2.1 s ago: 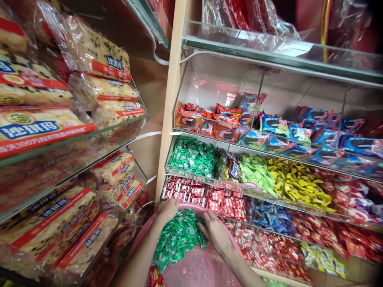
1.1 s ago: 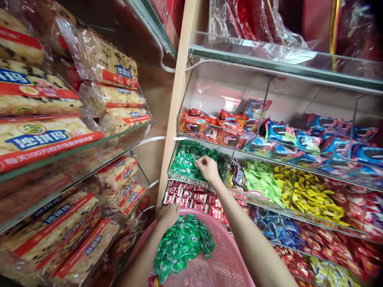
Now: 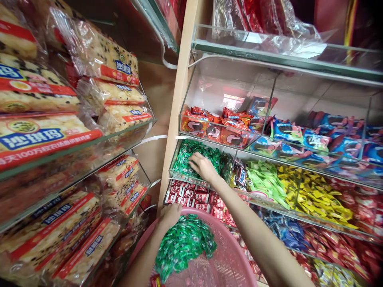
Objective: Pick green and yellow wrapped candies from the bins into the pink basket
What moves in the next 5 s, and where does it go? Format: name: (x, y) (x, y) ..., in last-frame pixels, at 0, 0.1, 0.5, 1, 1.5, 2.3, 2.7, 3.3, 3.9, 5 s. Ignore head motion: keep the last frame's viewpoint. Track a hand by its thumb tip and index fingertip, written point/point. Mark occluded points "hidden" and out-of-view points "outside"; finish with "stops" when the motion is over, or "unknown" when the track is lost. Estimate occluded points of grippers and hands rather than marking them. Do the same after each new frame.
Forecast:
pink plastic basket: (193, 260) (193, 260) (193, 259) (193, 257) (194, 259) (193, 267) stops
handful of green wrapped candies: hidden hidden (193, 165) (191, 166) (192, 166) (197, 221) (208, 238) hidden hidden hidden
right hand: (191, 162)/(188, 162) (193, 159)/(191, 159) (190, 167)/(191, 165) (187, 170)/(188, 164) (187, 167)/(187, 167) (198, 222)/(196, 220) (209, 237)/(210, 238) (207, 245)/(206, 242) (204, 248)/(208, 246) (210, 233)/(212, 242)

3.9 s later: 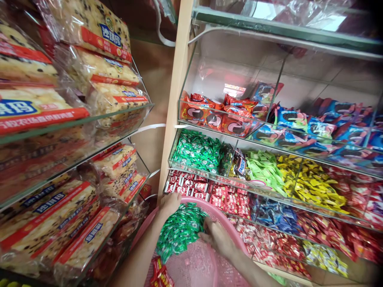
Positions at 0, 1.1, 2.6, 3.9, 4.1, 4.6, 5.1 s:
pink plastic basket: (191, 252) (192, 252) (193, 249) (192, 243) stops
right hand: (202, 233)/(206, 231) (208, 219)/(210, 227) (204, 174)/(205, 175) (207, 163)/(209, 160) (209, 163)/(209, 160) (220, 173)/(212, 172) (217, 174)/(211, 168)

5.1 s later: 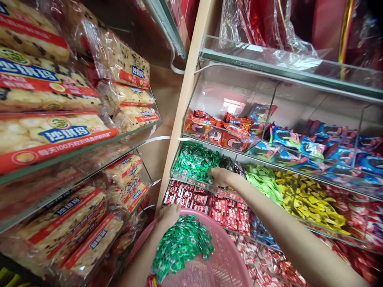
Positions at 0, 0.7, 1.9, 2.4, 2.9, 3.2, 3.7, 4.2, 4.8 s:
handful of green wrapped candies: hidden hidden (198, 169) (198, 170) (197, 170) (198, 171) (197, 171) (198, 167) (210, 178)
right hand: (217, 187)/(211, 180) (208, 173)/(210, 174) (197, 172)/(193, 166) (197, 174)/(194, 164) (195, 172)/(201, 176) (197, 174)/(200, 176) (195, 175)/(194, 174) (196, 170)/(196, 168) (213, 189)/(214, 185)

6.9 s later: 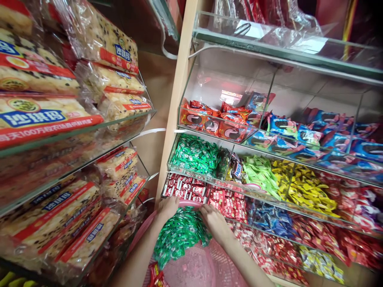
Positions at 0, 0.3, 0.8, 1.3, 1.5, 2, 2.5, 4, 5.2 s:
pink plastic basket: (190, 255) (189, 255) (189, 255) (189, 255) (189, 255) (189, 257) hidden (189, 245) (189, 245)
right hand: (202, 213)/(199, 214) (201, 216)/(197, 213) (202, 210)/(200, 210) (181, 213)/(176, 208) (180, 215)/(175, 213) (179, 217)/(175, 213) (184, 209)/(181, 207) (205, 162)/(202, 163) (201, 173)/(200, 172)

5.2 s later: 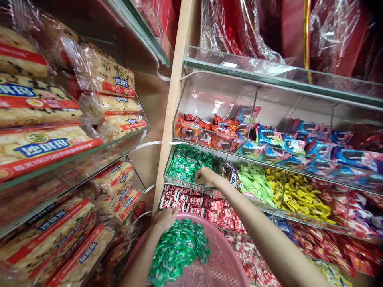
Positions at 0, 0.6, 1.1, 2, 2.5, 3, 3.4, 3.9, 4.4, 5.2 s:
pink plastic basket: (188, 263) (188, 266) (188, 273) (188, 271) (188, 270) stops
handful of green wrapped candies: (197, 177) (198, 166) (199, 227) hidden hidden hidden hidden hidden hidden hidden
right hand: (197, 183)/(197, 182) (197, 172)/(195, 163) (202, 232)/(195, 221) (184, 228)/(180, 221) (190, 179)/(193, 178) (194, 187)/(197, 184) (198, 177)/(195, 174) (190, 182)/(191, 182) (190, 178)/(191, 178) (196, 171)/(197, 175)

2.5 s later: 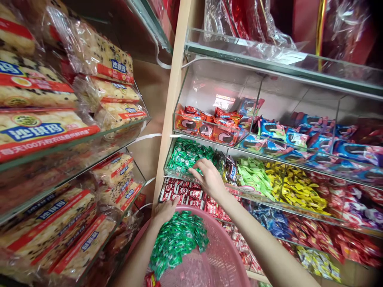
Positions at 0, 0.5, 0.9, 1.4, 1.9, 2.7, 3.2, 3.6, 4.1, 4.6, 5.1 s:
handful of green wrapped candies: hidden hidden hidden hidden hidden (198, 165) (198, 170) (195, 171) stops
right hand: (190, 172)/(193, 171) (194, 180)/(197, 177) (198, 170)/(195, 167) (190, 175)/(190, 175) (190, 171)/(191, 171) (196, 165)/(197, 168) (201, 176)/(197, 174) (193, 174)/(196, 175) (197, 176)/(195, 175) (191, 175)/(194, 178) (194, 175)/(193, 177)

